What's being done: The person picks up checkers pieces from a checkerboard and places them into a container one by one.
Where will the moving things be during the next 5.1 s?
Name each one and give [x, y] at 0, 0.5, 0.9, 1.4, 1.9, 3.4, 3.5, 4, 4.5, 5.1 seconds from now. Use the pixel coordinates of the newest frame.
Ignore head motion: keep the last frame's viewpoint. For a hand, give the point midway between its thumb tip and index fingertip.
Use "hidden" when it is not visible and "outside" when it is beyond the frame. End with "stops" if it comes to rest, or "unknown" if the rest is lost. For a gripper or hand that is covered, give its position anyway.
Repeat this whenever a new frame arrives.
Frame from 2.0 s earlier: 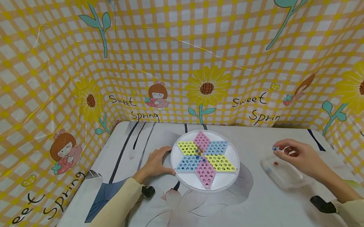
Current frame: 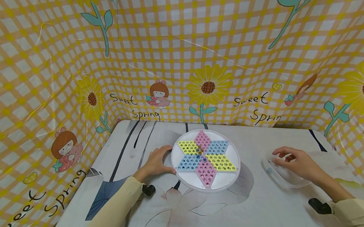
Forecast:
light blue glass marble: [274, 161] [275, 168] [276, 173] stops
right hand: [280, 157] [280, 155] [280, 154] [274, 149] [261, 146] [229, 144] [227, 144] [218, 152] [214, 158] [214, 160]

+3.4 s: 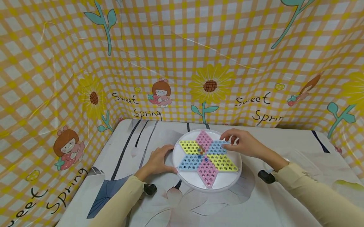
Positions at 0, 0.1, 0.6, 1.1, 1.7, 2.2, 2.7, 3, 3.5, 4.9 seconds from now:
dark blue marble: [206, 159] [206, 159] [206, 159] [206, 159] [206, 159] [206, 159] [206, 158] [206, 154] [206, 147] [245, 143]
right hand: [230, 144] [229, 144] [220, 152] [215, 158] [216, 160] [216, 160] [216, 159] [216, 156] [216, 148] [253, 145]

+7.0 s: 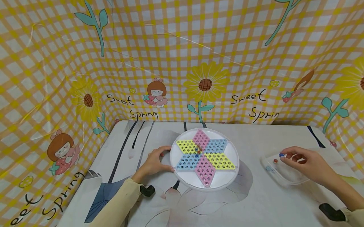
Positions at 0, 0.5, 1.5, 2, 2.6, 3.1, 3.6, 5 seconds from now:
dark blue marble: [282, 155] [282, 156] [275, 167] stops
right hand: [289, 156] [289, 157] [288, 151] [280, 144] [257, 136] [240, 133] [227, 135] [210, 149]

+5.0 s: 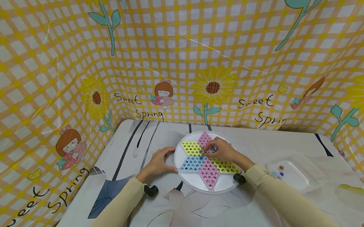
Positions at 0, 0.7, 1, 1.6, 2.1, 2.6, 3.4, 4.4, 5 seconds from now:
red marble: [205, 154] [205, 153] [205, 153] [206, 148] [208, 145] [217, 145] [249, 149] [278, 155] [281, 160]
right hand: [215, 152] [215, 152] [215, 152] [217, 148] [218, 146] [227, 146] [258, 150] [286, 156] [290, 161]

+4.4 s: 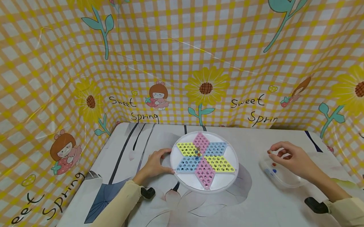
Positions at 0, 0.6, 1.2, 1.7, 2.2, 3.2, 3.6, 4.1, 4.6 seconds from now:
red marble: [269, 152] [273, 157] [272, 157] [273, 162] [274, 167] stops
right hand: [277, 153] [281, 157] [281, 158] [279, 154] [279, 153] [263, 143] [253, 142] [240, 140] [226, 140]

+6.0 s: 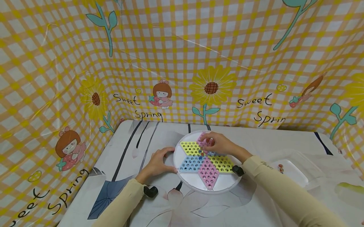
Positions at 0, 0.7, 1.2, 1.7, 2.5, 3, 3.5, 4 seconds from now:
green glass marble: [202, 150] [202, 149] [202, 149] [202, 148] [200, 145] [199, 144] [205, 142] [220, 143]
right hand: [211, 145] [211, 149] [211, 149] [212, 149] [210, 145] [210, 144] [215, 144] [229, 144]

